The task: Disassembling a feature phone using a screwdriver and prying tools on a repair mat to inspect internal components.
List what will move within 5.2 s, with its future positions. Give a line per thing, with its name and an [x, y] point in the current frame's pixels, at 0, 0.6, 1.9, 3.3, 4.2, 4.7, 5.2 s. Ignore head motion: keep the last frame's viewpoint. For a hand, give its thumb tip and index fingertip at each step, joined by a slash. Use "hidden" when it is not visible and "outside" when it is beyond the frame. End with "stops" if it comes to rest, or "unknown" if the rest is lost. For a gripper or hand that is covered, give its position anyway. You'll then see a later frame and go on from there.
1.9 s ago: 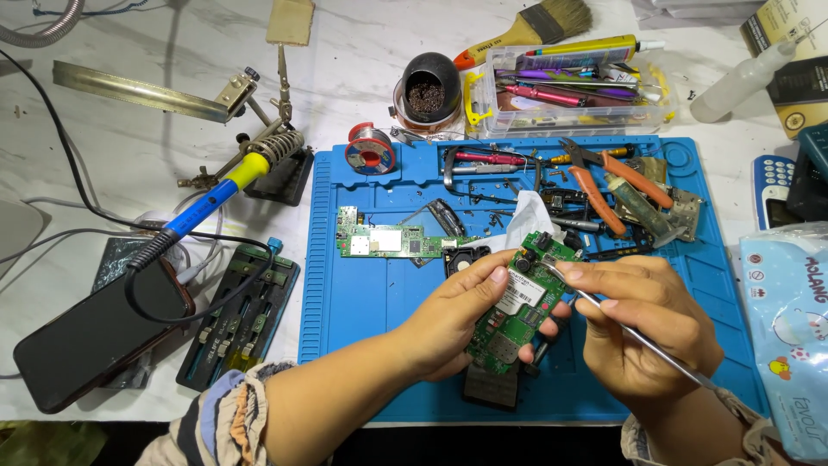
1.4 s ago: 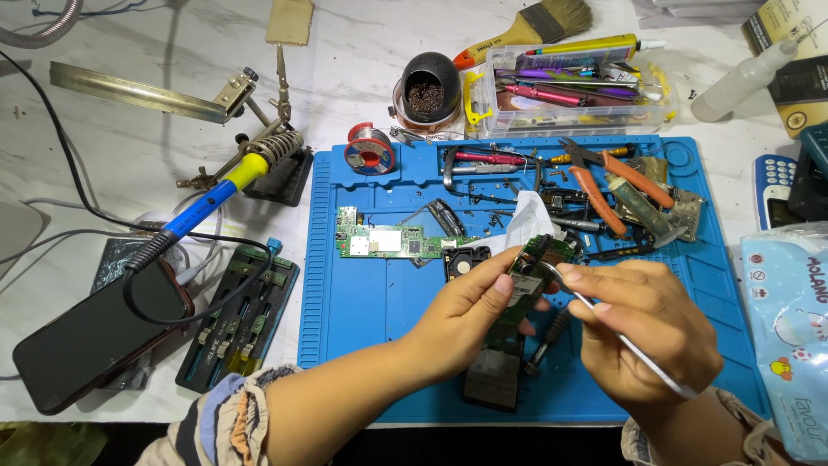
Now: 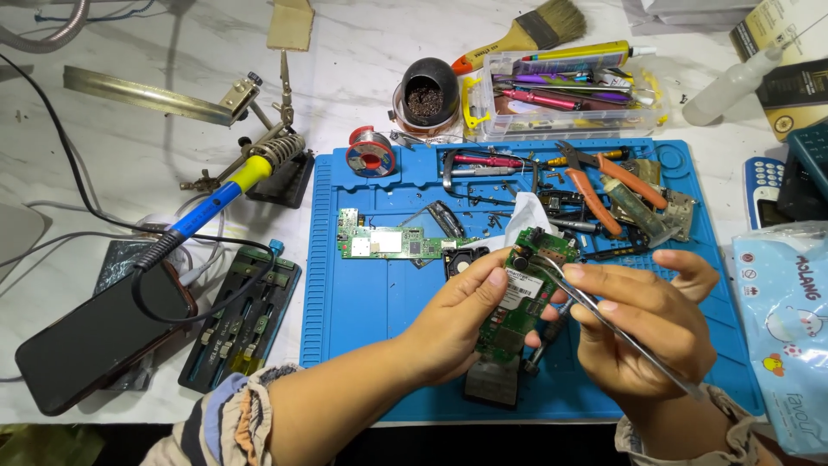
green phone circuit board with screen: [520, 295] [520, 294] [518, 290] [518, 299] [444, 226] [437, 223] [434, 223]
curved metal tweezers: [618, 331] [600, 330] [619, 331] [592, 333] hidden hidden hidden
left hand: [506, 275]/[541, 256] [504, 275]/[534, 252] [503, 276]/[532, 256] [507, 272]/[541, 264] [413, 208]/[444, 195] [409, 206]/[435, 190] [407, 206]/[433, 191]
right hand: [584, 310]/[613, 319] [568, 306]/[586, 322] [578, 305]/[603, 316] [553, 302]/[577, 320] [623, 227]/[635, 236] [558, 269]/[539, 235] [617, 237]/[599, 233]

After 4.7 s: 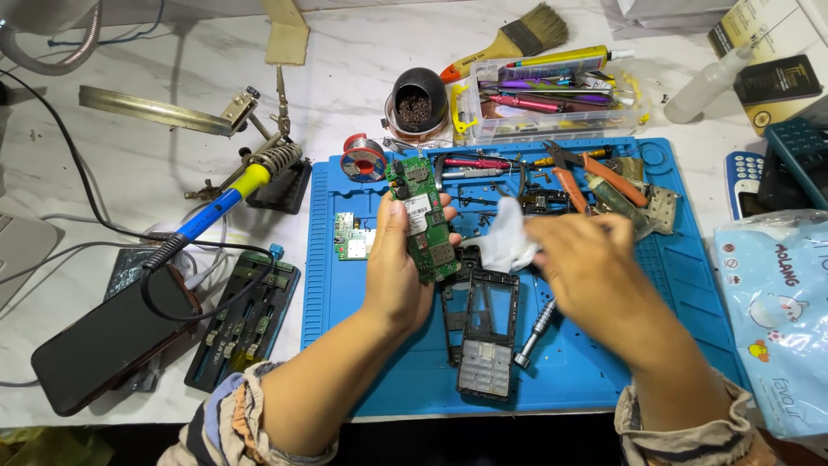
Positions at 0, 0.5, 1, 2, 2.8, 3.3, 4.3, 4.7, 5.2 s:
green phone circuit board with screen: [424, 220] [421, 221] [409, 215] [413, 217] [423, 221] [435, 231] [446, 239] [466, 253] [493, 274]
precision screwdriver with metal cap: [537, 330] [537, 330] [532, 345] [525, 327] [536, 299] [546, 297] stops
long metal prying tool: hidden hidden hidden hidden hidden hidden hidden [585, 86] [626, 309]
left hand: [397, 205]/[421, 190] [394, 205]/[419, 190] [382, 202]/[406, 188] [388, 203]/[411, 188] [401, 205]/[423, 194] [415, 212]/[436, 197] [433, 224]/[457, 210] [460, 239]/[483, 222] [493, 299]/[514, 242]
right hand: [542, 261]/[523, 230] [597, 229]/[579, 226] [538, 343]/[541, 338] [541, 321]/[530, 323] [529, 315]/[534, 289] [549, 252]/[551, 236] [554, 80]/[549, 84] [558, 94]/[563, 70] [582, 281]/[592, 272]

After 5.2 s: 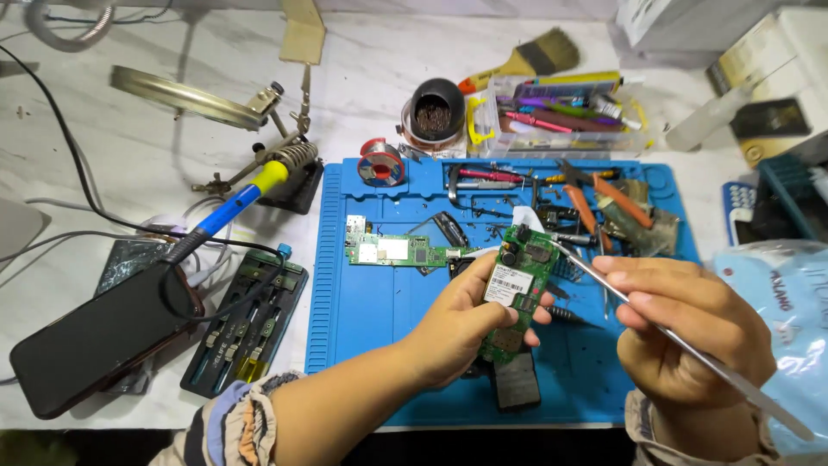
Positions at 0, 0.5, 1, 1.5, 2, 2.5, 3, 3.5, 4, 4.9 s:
green phone circuit board with screen: [515, 293] [516, 289] [514, 290] [512, 291] [506, 288] [511, 272] [507, 267] [494, 269] [496, 270] [510, 267]
long metal prying tool: [673, 337] [645, 335] [636, 331] [635, 333] [627, 313] [636, 307] [637, 289] [591, 322] [579, 318] [645, 352]
left hand: [516, 317]/[536, 262] [519, 318]/[533, 266] [514, 316]/[532, 269] [513, 280]/[526, 275] [507, 272]/[522, 268] [511, 279]/[526, 261] [509, 282]/[520, 263] [503, 280]/[511, 257] [510, 285]/[513, 263] [513, 286]/[524, 257]
right hand: [628, 307]/[637, 298] [604, 316]/[616, 302] [600, 313]/[607, 297] [595, 315]/[601, 306] [594, 299]/[604, 290] [612, 298]/[630, 290] [618, 275]/[632, 274] [561, 305]/[577, 306] [549, 297]/[564, 301] [624, 348]/[622, 337]

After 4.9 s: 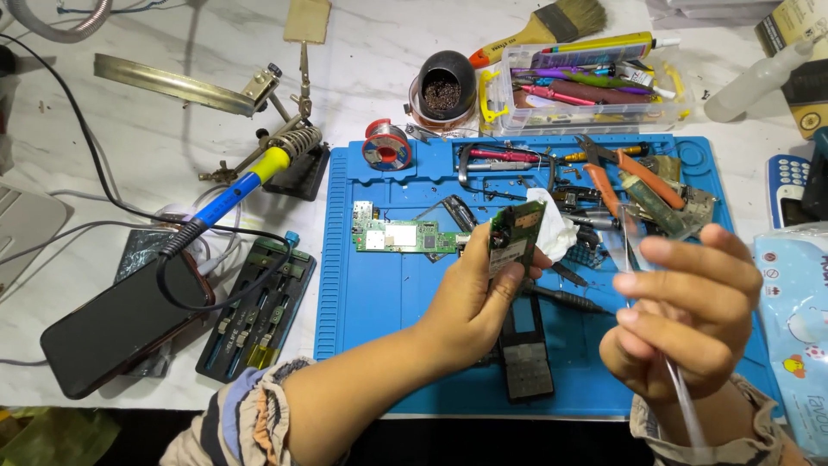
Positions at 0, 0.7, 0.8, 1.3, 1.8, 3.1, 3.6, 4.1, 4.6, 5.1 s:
green phone circuit board with screen: [515, 246] [549, 266] [550, 266] [551, 278] [535, 266] [485, 242] [502, 252] [519, 256] [515, 244] [520, 255]
long metal prying tool: [660, 339] [596, 334] [597, 332] [655, 298] [672, 257] hidden [724, 180] [727, 191] [702, 252] [725, 245]
left hand: [517, 266]/[530, 234] [539, 298]/[554, 252] [539, 294]/[555, 250] [544, 305]/[560, 267] [534, 283]/[546, 245] [485, 242]/[503, 213] [502, 247]/[516, 241] [518, 258]/[534, 248] [519, 262]/[533, 230] [515, 257]/[536, 235]
right hand: [635, 335]/[634, 322] [539, 296]/[568, 276] [544, 288]/[563, 274] [612, 248]/[606, 255] [600, 235]/[605, 229] [586, 158]/[583, 158] [705, 148]/[661, 176] [672, 203]/[716, 179] [621, 238]/[671, 233] [684, 236]/[757, 236]

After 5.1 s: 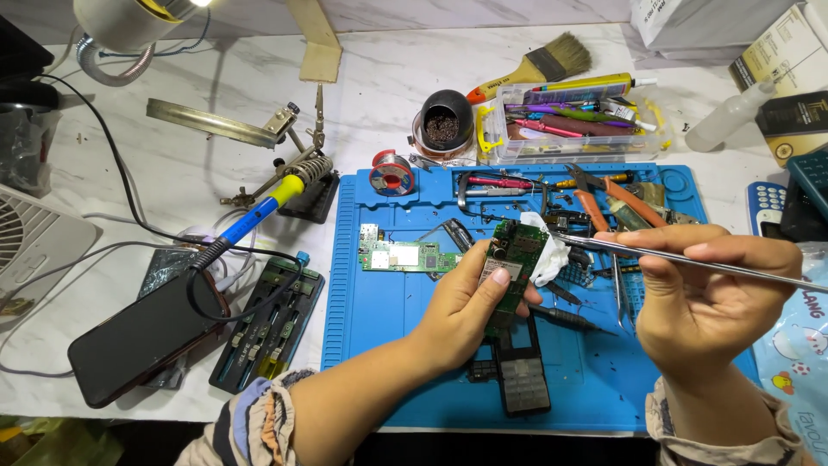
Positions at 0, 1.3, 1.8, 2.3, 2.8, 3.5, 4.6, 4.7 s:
green phone circuit board with screen: [510, 272] [509, 261] [514, 270] [511, 270] [516, 268] [512, 255] [516, 279] [516, 276]
long metal prying tool: [679, 260] [683, 336] [673, 323] [687, 269] [695, 256] [648, 361] [710, 278] [713, 273]
left hand: [505, 273]/[524, 255] [500, 258]/[498, 262] [505, 265]/[507, 265] [501, 266]/[506, 262] [503, 269]/[508, 264] [495, 260]/[499, 261] [490, 263]/[504, 273] [491, 261]/[503, 274]
right hand: [646, 253]/[704, 253] [625, 294]/[676, 310] [617, 284]/[662, 298] [632, 256]/[686, 255] [646, 253]/[694, 248] [618, 321]/[630, 335] [650, 279]/[681, 271] [644, 277]/[679, 263]

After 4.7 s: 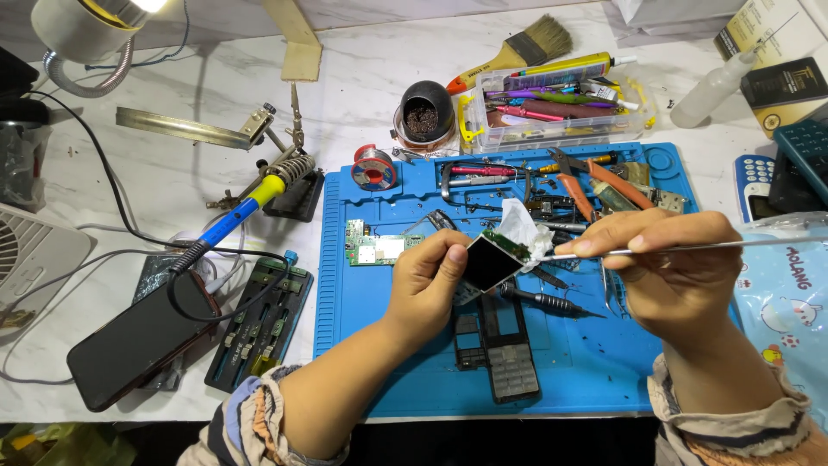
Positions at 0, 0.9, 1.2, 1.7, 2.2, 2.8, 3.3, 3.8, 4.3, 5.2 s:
green phone circuit board with screen: [489, 264] [477, 286] [474, 300] [474, 298] [473, 316] [461, 291] [464, 293] [465, 295] [459, 295] [458, 283]
long metal prying tool: [673, 250] [643, 252] [641, 263] [640, 270] [636, 282] [628, 334] [551, 341] [591, 301] [530, 346] [515, 355]
left hand: [462, 251]/[477, 264] [454, 245]/[516, 282] [451, 254]/[502, 319] [448, 270]/[505, 307] [439, 280]/[501, 337] [427, 263]/[494, 297] [440, 232]/[496, 308] [449, 232]/[489, 314] [445, 226]/[483, 308] [433, 221]/[486, 295]
right hand: [608, 258]/[640, 242] [581, 261]/[604, 252] [583, 279]/[604, 264] [581, 286]/[605, 272] [585, 303]/[605, 283] [579, 331]/[607, 321] [554, 345]/[561, 353] [574, 297]/[582, 301] [542, 347]/[517, 320] [524, 356]/[501, 332]

